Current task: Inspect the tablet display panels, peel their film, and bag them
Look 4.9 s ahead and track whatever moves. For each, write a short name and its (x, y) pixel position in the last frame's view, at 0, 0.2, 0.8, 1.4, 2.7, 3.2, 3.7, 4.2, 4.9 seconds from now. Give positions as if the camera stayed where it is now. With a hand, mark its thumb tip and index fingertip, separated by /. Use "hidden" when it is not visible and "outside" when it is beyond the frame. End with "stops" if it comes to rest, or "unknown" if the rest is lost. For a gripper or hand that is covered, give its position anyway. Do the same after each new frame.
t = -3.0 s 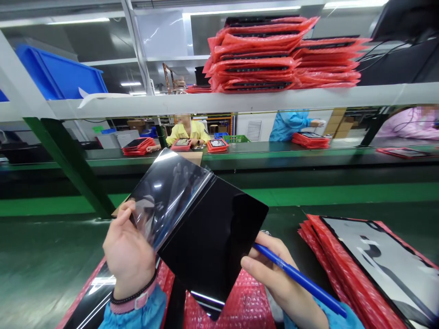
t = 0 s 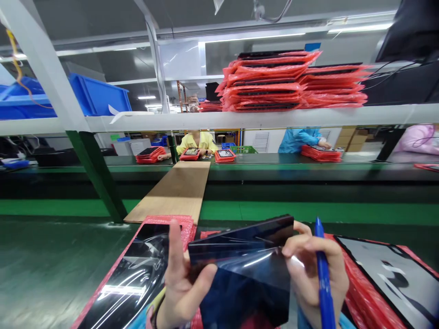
tablet display panel: (241, 279) (253, 269) (251, 269) (253, 269) (233, 274) (239, 277) (239, 278) (242, 278) (230, 306)
blue pen: (324, 274) (312, 246) (302, 237) (303, 238) (313, 241) (314, 238) (297, 231) (293, 234) (261, 258)
left hand: (206, 262)/(163, 223) (232, 279)/(191, 227) (245, 286)/(235, 244) (251, 297)/(222, 242) (207, 234)/(207, 207) (211, 245)/(207, 204) (208, 232)/(209, 203) (210, 225)/(207, 202) (197, 298)/(195, 276)
right hand: (287, 249)/(302, 250) (282, 232)/(293, 225) (274, 225)/(283, 217) (278, 228)/(286, 219) (279, 224)/(287, 216) (281, 225)/(290, 218) (269, 223)/(276, 211) (262, 225)/(272, 210) (248, 251)/(251, 245)

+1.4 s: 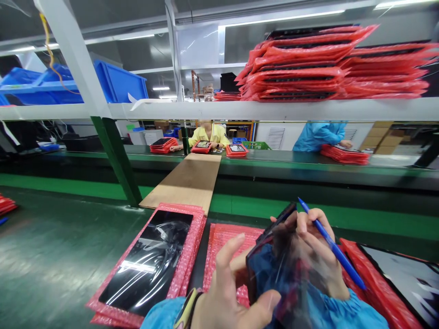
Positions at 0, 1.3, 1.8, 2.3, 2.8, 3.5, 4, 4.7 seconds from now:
tablet display panel: (278, 270) (259, 273) (262, 277) (263, 278) (265, 278) (240, 298) (241, 296) (143, 264)
blue pen: (331, 243) (342, 247) (342, 244) (321, 234) (317, 237) (274, 256) (273, 274) (306, 259)
red bubble wrap bag: (223, 251) (223, 251) (223, 251) (223, 251) (223, 251) (223, 251) (247, 310) (149, 271)
left hand: (272, 297)/(241, 237) (225, 228)/(225, 200) (228, 238)/(224, 197) (225, 225)/(226, 196) (228, 218)/(224, 195) (208, 286)/(205, 265) (228, 277)/(224, 274) (140, 243)/(145, 226)
right hand: (301, 229)/(311, 220) (302, 225)/(311, 217) (302, 226)/(313, 220) (288, 222)/(297, 211) (281, 225)/(292, 210) (260, 248)/(264, 242) (259, 261)/(262, 252) (290, 245)/(287, 245)

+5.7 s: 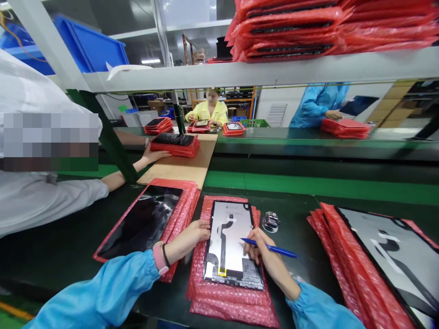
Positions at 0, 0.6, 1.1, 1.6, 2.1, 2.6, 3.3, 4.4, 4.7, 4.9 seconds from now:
tablet display panel: (232, 241) (232, 241) (237, 239) (235, 205) (230, 191) (222, 189) (225, 185) (260, 193) (258, 186) (264, 188)
blue pen: (269, 247) (270, 252) (276, 245) (328, 243) (308, 218) (301, 215) (287, 215) (326, 221) (315, 218) (322, 224)
left hand: (212, 237)/(214, 227) (213, 228)/(211, 222) (229, 235)/(229, 217) (219, 191)/(212, 175) (212, 180)/(206, 165) (204, 178)/(201, 163) (210, 185)/(208, 181) (218, 213)/(228, 209) (243, 238)/(258, 245) (217, 193)/(219, 197)
right hand: (253, 232)/(248, 242) (245, 248)/(257, 259) (255, 231)/(255, 245) (286, 208)/(272, 204) (265, 191)/(266, 202) (258, 193)/(256, 198) (251, 187)/(262, 203) (305, 206)/(274, 194) (294, 207)/(269, 202) (302, 210)/(287, 202)

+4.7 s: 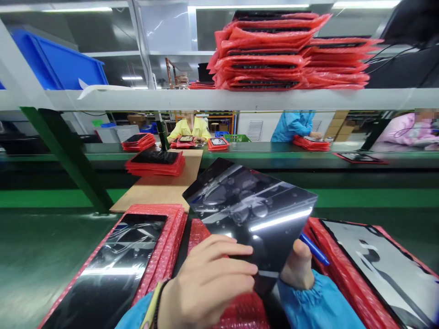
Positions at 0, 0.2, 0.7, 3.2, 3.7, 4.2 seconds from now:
tablet display panel: (252, 215) (258, 216) (225, 214) (211, 242) (211, 241) (212, 244)
blue pen: (314, 249) (321, 254) (290, 250) (305, 293) (278, 272) (283, 278)
left hand: (243, 286)/(262, 295) (208, 226)/(211, 230) (166, 207)/(166, 201) (155, 215)/(166, 220) (157, 218)/(168, 224) (170, 231)/(174, 234)
right hand: (291, 238)/(265, 231) (299, 240)/(282, 229) (264, 241)/(250, 222) (245, 269)/(238, 252) (233, 284)/(243, 215) (242, 294)/(263, 249)

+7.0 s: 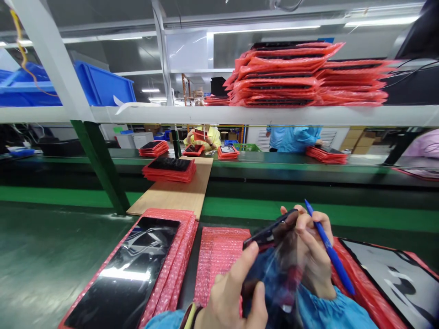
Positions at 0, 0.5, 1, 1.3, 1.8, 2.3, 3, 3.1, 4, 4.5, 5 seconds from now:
tablet display panel: (273, 270) (258, 265) (260, 267) (260, 267) (263, 267) (259, 270) (259, 274) (262, 277) (213, 301) (168, 320) (130, 281)
blue pen: (329, 248) (322, 239) (320, 236) (319, 236) (328, 243) (334, 247) (333, 245) (313, 234) (250, 252) (288, 250) (295, 256)
red bubble wrap bag: (219, 258) (219, 258) (219, 258) (219, 258) (219, 258) (219, 258) (219, 258) (219, 258) (217, 297) (172, 321) (136, 286)
right hand: (299, 225)/(312, 220) (292, 221)/(301, 214) (290, 222)/(296, 210) (289, 222)/(295, 212) (291, 222)/(297, 212) (297, 224)/(307, 217) (289, 219)/(300, 214) (280, 221)/(293, 211) (239, 244)/(246, 233) (274, 239)/(279, 230) (275, 245)/(272, 239)

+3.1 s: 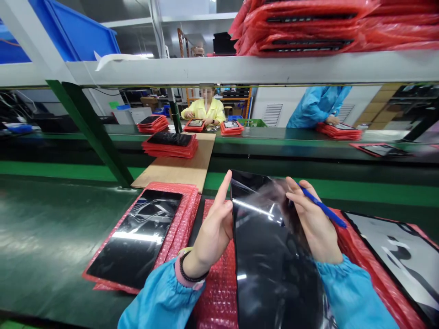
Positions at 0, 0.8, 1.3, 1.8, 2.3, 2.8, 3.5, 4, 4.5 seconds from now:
tablet display panel: (273, 249) (219, 257) (176, 272) (136, 243) stops
tablet display panel: hidden hidden (236, 268) (236, 268) (236, 268) (236, 268) (242, 262) (247, 223) (250, 210)
blue pen: (322, 207) (252, 222) (289, 220) (296, 226) (280, 269) (279, 279) (327, 314) hidden hidden
red bubble wrap bag: (219, 283) (218, 260) (178, 276) (144, 246) (143, 252) stops
left hand: (233, 200)/(229, 175) (210, 236)/(208, 241) (178, 227)/(178, 208) (132, 218)/(135, 206) (215, 255)/(217, 242) (214, 234)/(213, 232) (235, 245)/(233, 232) (222, 212)/(211, 183) (223, 200)/(210, 171)
right hand: (287, 194)/(302, 184) (241, 215)/(249, 205) (276, 210)/(282, 203) (277, 216)/(274, 211) (266, 249)/(253, 252) (249, 269)/(263, 282) (268, 282)/(270, 288) unknown

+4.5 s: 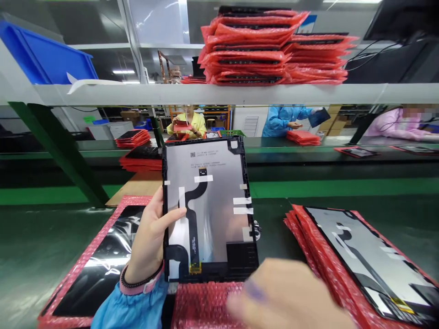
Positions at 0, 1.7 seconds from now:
tablet display panel: (209, 209) (211, 200)
left hand: (190, 205)/(181, 180) (222, 245)/(229, 241)

